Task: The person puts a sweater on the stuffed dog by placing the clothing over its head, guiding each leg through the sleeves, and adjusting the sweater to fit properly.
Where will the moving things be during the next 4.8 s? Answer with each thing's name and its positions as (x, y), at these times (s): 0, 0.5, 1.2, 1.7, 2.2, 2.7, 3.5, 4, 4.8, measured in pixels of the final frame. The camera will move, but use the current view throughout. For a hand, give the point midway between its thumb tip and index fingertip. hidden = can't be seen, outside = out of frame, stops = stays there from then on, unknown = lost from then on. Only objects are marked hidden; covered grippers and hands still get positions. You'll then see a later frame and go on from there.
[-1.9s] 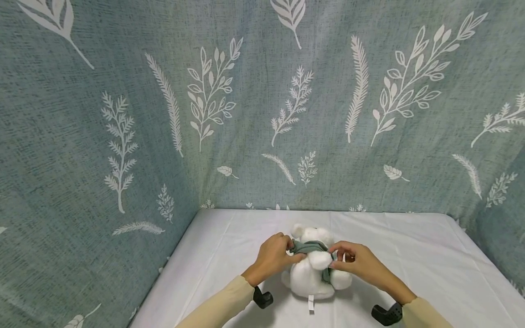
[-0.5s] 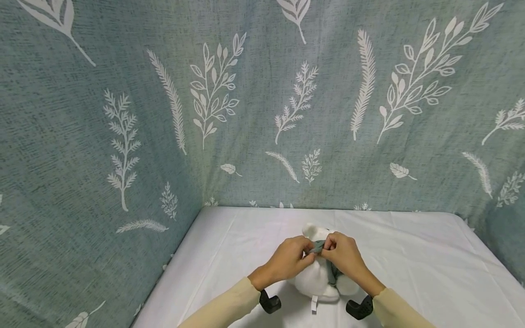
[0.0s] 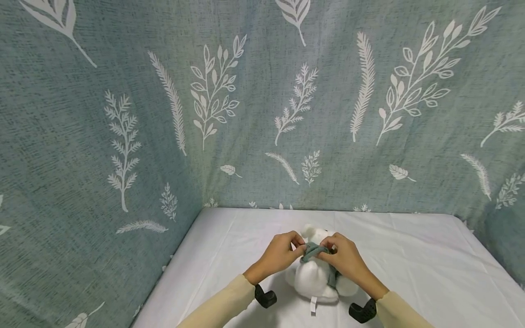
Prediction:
white stuffed dog: (313, 272) (314, 272) (313, 272) (312, 271) (308, 271) (307, 271) (305, 271) (300, 270) (294, 268)
green dog sweater: (315, 251) (317, 253) (313, 254) (318, 256) (314, 257) (312, 256) (306, 254) (301, 250) (296, 249)
left hand: (298, 245) (303, 247) (301, 252) (294, 244) (295, 244) (296, 244) (297, 243) (292, 241) (285, 240)
right hand: (310, 252) (310, 255) (309, 258) (318, 260) (307, 253) (313, 254) (299, 255) (293, 256) (291, 270)

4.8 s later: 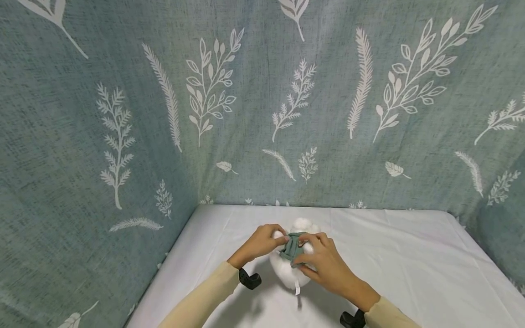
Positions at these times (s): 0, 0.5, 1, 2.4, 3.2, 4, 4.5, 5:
white stuffed dog: (291, 265) (294, 265) (293, 264) (310, 232) (312, 238) (307, 249) stops
green dog sweater: (293, 246) (294, 247) (292, 247) (309, 252) (311, 257) (309, 273) stops
left hand: (283, 237) (282, 237) (277, 245) (294, 246) (294, 243) (289, 257) (273, 225) (290, 214)
right hand: (289, 267) (307, 240) (301, 249) (310, 245) (313, 248) (312, 258) (317, 258) (319, 259)

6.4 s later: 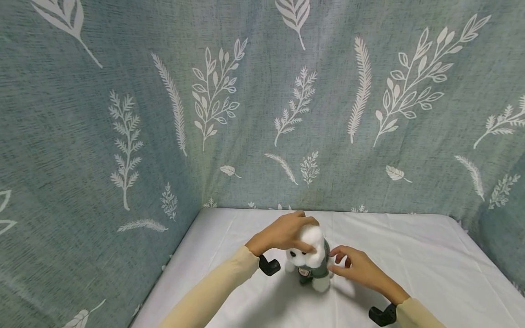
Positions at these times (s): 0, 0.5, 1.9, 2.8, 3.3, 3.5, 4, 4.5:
right hand: (321, 260) (324, 257) (330, 257) (326, 251) (324, 252) (325, 252) (329, 255) (333, 269)

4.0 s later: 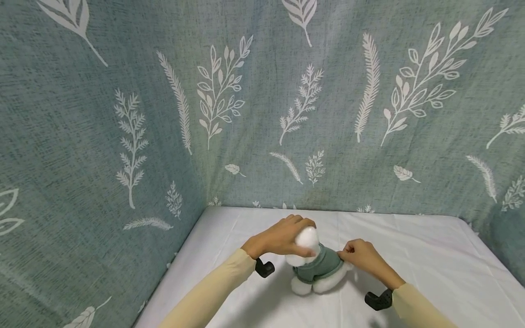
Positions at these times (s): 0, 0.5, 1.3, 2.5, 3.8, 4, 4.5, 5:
left hand: (308, 241) (310, 243) (309, 242) (309, 243) (292, 240) (295, 243) (297, 245) (295, 249)
right hand: (334, 256) (338, 270) (338, 277) (326, 248) (308, 275) (304, 278) (302, 275) (312, 266)

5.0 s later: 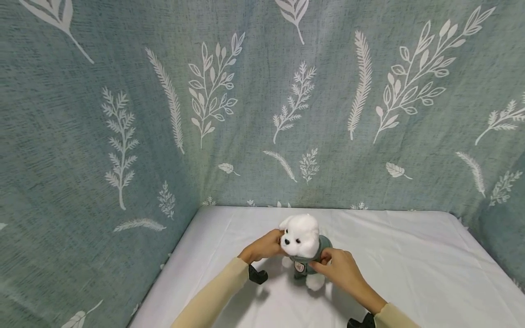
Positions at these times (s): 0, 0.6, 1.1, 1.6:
white stuffed dog: (304, 249) (314, 242) (317, 246) (318, 246)
left hand: (290, 247) (299, 249) (302, 255) (302, 255)
right hand: (307, 264) (320, 247) stops

